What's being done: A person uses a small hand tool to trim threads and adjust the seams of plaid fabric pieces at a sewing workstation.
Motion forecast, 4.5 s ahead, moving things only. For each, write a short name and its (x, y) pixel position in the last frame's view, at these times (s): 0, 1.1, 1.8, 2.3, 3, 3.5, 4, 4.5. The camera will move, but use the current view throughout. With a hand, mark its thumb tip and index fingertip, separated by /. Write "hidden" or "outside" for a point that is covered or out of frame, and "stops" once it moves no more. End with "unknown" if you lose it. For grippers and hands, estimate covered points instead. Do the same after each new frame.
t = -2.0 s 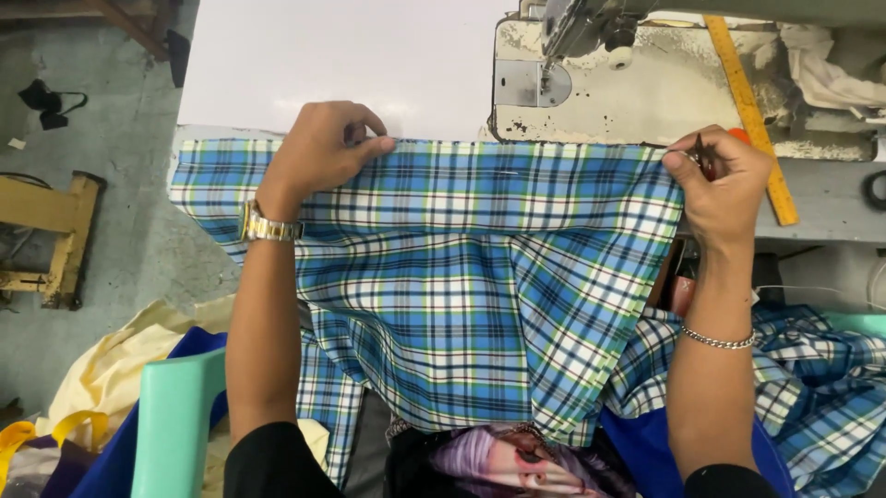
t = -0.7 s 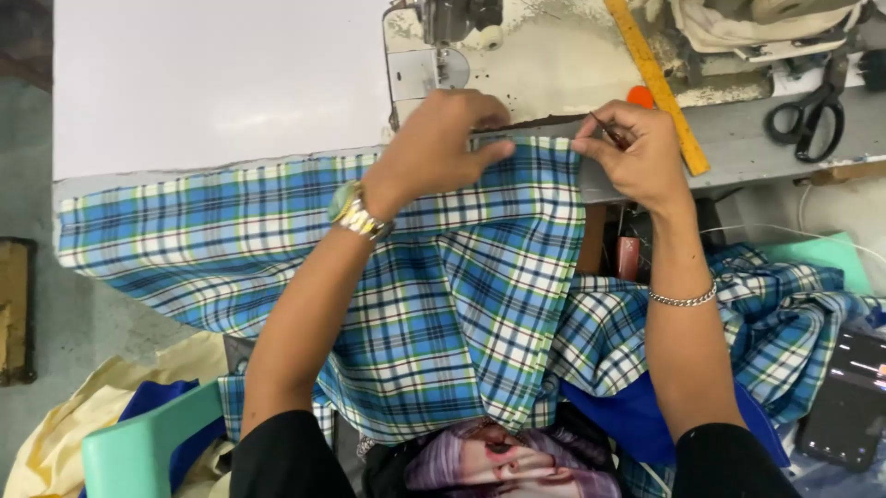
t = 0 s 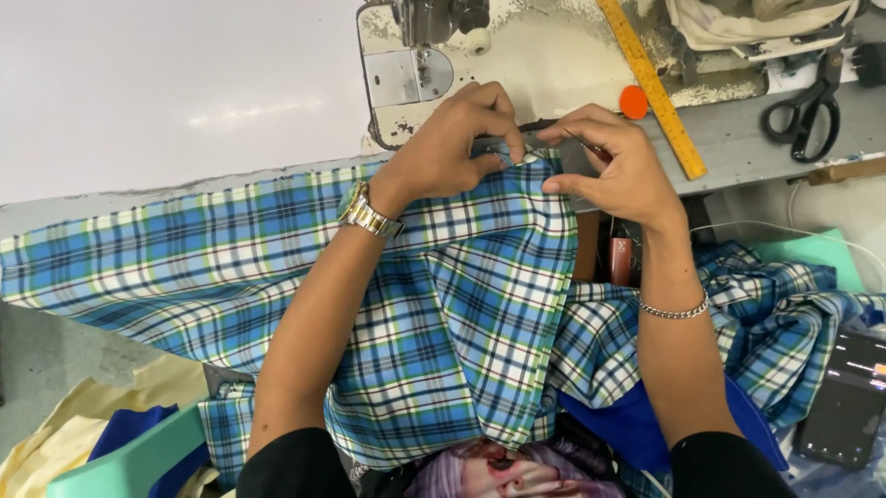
red-handled thread snips: (588, 145) (612, 147) (617, 137) (599, 130) (575, 132) (574, 127) (524, 144) (527, 148)
left hand: (511, 164)/(520, 163) (505, 164)/(500, 159) (538, 153)/(536, 155) (537, 154)/(518, 150) (534, 159)/(520, 149) (499, 157)/(490, 145) (494, 164)/(492, 151) (497, 166)/(493, 160)
right hand: (540, 190)/(538, 138) (561, 157)/(569, 132) (588, 128)/(588, 124) (570, 146)/(587, 118) (544, 140)/(546, 127) (544, 141)/(554, 107) (507, 161)/(527, 134) (504, 157)/(525, 143)

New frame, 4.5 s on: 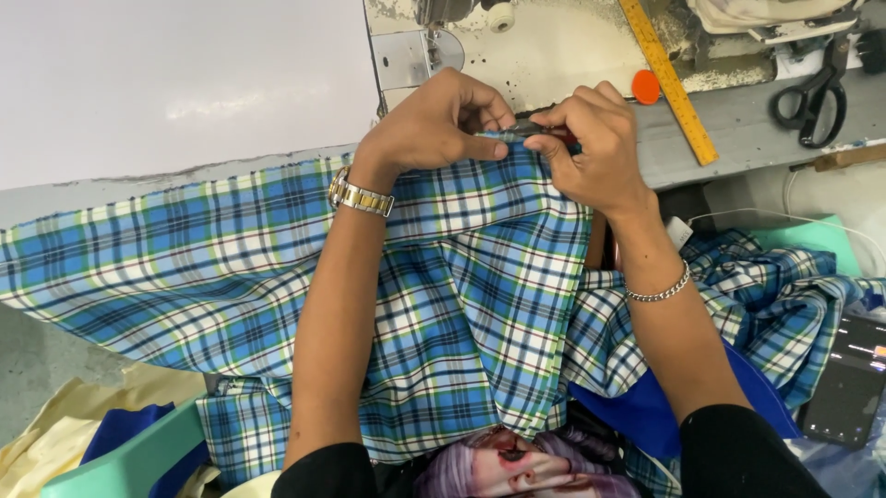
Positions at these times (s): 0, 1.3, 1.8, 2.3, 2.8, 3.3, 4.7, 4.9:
red-handled thread snips: (545, 133) (534, 133) (529, 137) (524, 143) (519, 137) (530, 125) (521, 138) (525, 137)
left hand: (514, 152)/(511, 145) (507, 153)/(500, 146) (502, 157)/(494, 147) stops
right hand: (523, 142)/(542, 128) (513, 151)/(531, 126) (508, 155)/(530, 131) (499, 158)/(524, 134) (502, 155)/(523, 131) (512, 144)/(520, 112) (500, 151)/(524, 131) (504, 149)/(522, 128)

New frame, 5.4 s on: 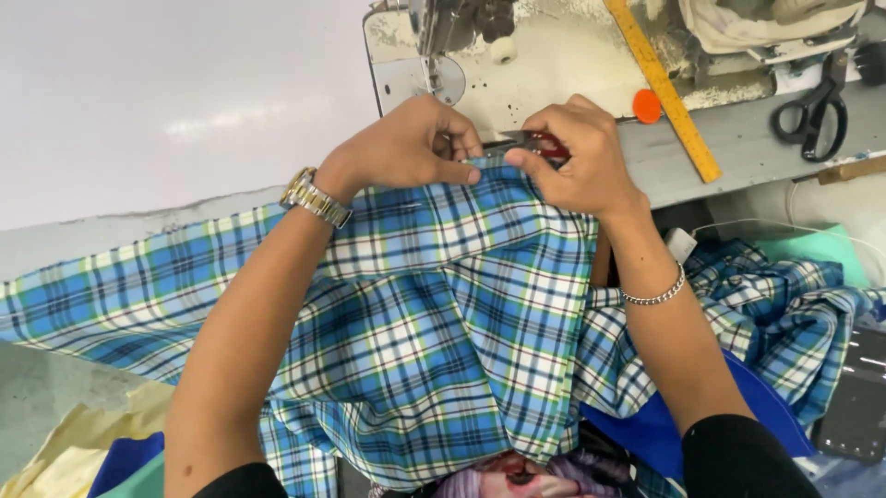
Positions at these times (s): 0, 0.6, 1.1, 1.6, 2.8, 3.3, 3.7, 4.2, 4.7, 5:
red-handled thread snips: (537, 144) (544, 131) (519, 157) (513, 159) (509, 165) stops
left hand: (482, 180)/(480, 171) (469, 186)/(472, 179) (469, 175)/(482, 168) (468, 180)/(485, 168) (469, 191)/(478, 179) (470, 194)/(472, 186) (469, 194)/(474, 182) (471, 191)/(473, 181) (472, 192)/(466, 185) (472, 191)/(467, 187)
right hand: (504, 160)/(525, 141) (514, 152)/(533, 128) (489, 185)/(512, 152) (483, 182)/(508, 155) (482, 184)/(505, 161) (482, 188)/(497, 158) stops

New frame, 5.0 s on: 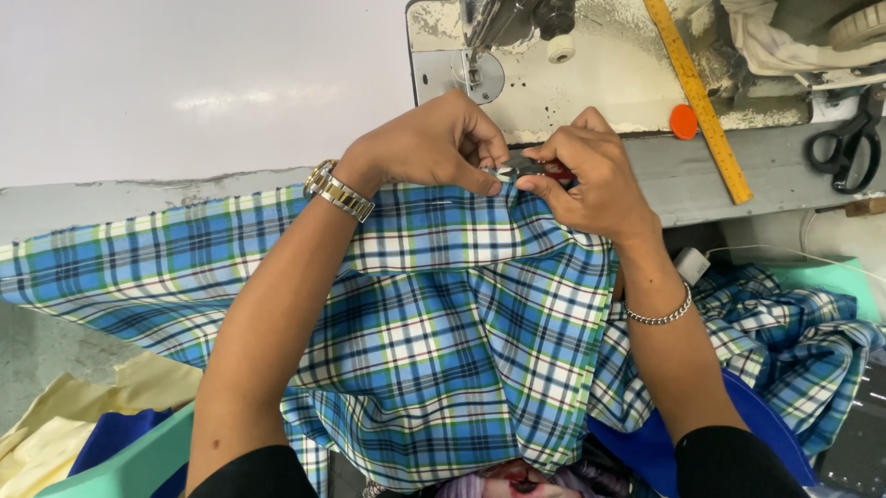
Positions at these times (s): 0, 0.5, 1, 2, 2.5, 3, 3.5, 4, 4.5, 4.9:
red-handled thread snips: (543, 169) (544, 168) (544, 169) (537, 171) (534, 172) (519, 153) (521, 157) (526, 160) (523, 163) (520, 163)
left hand: (505, 190)/(501, 186) (502, 191)/(496, 187) (499, 191)/(504, 184) (498, 192)/(490, 187) (503, 195)/(493, 188) (491, 181)/(478, 179) (492, 186)/(488, 177) (492, 184)/(477, 180) stops
right hand: (514, 191)/(534, 164) (513, 194)/(533, 162) (514, 187)/(534, 165) (507, 188)/(533, 169) (504, 188)/(535, 174) (499, 175)/(519, 154) (501, 175)/(526, 160) (498, 174)/(526, 162) (495, 177)/(523, 167) (493, 185)/(515, 163)

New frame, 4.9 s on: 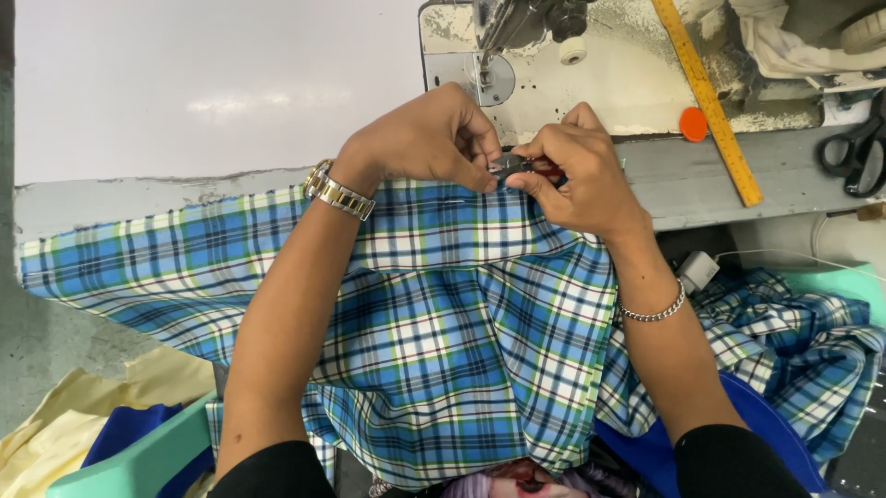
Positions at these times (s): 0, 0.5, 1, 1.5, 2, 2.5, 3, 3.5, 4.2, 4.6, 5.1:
left hand: (499, 189)/(490, 183) (490, 190)/(480, 185) (489, 192)/(466, 184) (483, 192)/(468, 184) (488, 192)/(501, 162) (487, 190)/(499, 154) (490, 192)/(499, 158) (491, 192)/(499, 159) (492, 193)/(492, 169) (492, 194)/(461, 184) (494, 193)/(467, 180)

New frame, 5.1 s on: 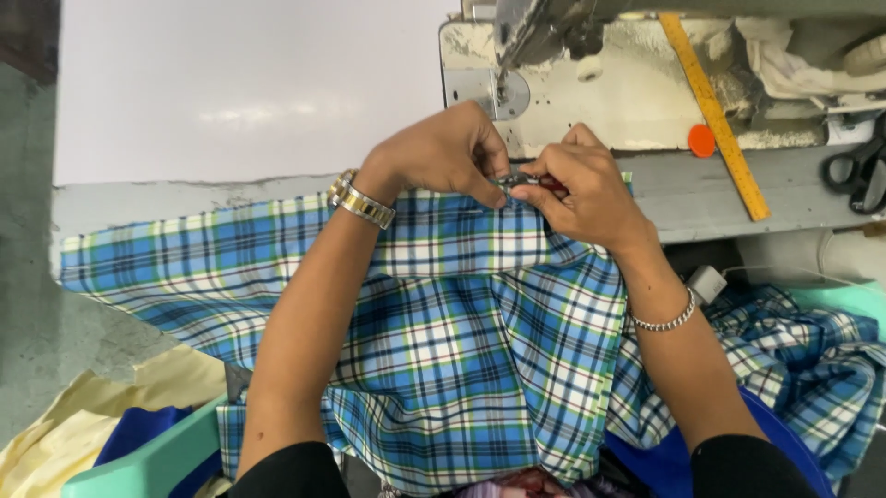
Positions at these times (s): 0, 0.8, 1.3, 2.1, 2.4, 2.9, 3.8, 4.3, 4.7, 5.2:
blue plaid garment: (429, 308) (416, 311) (416, 309) (455, 311) (461, 308) (442, 313) (453, 317) stops
red-handled thread snips: (536, 181) (551, 163) (544, 153) (600, 166) (604, 162) (573, 155) (567, 179) (564, 187) (557, 186) (555, 187)
left hand: (509, 203)/(484, 189) (506, 192)/(502, 184) (503, 195)/(498, 184) (535, 190)/(522, 179) (537, 195)/(530, 184) (534, 190)/(524, 185) (525, 209)/(525, 195) (537, 205)/(525, 212) (536, 204)/(526, 205) (536, 206)/(521, 202)
right hand: (509, 195)/(537, 183) (526, 173)/(539, 154) (535, 156)/(538, 161) (578, 169)/(576, 170) (580, 170)/(579, 166) (553, 159)/(557, 149) (539, 191)/(555, 171) (540, 201)/(553, 181) (540, 199)/(561, 187) (536, 201)/(560, 188)

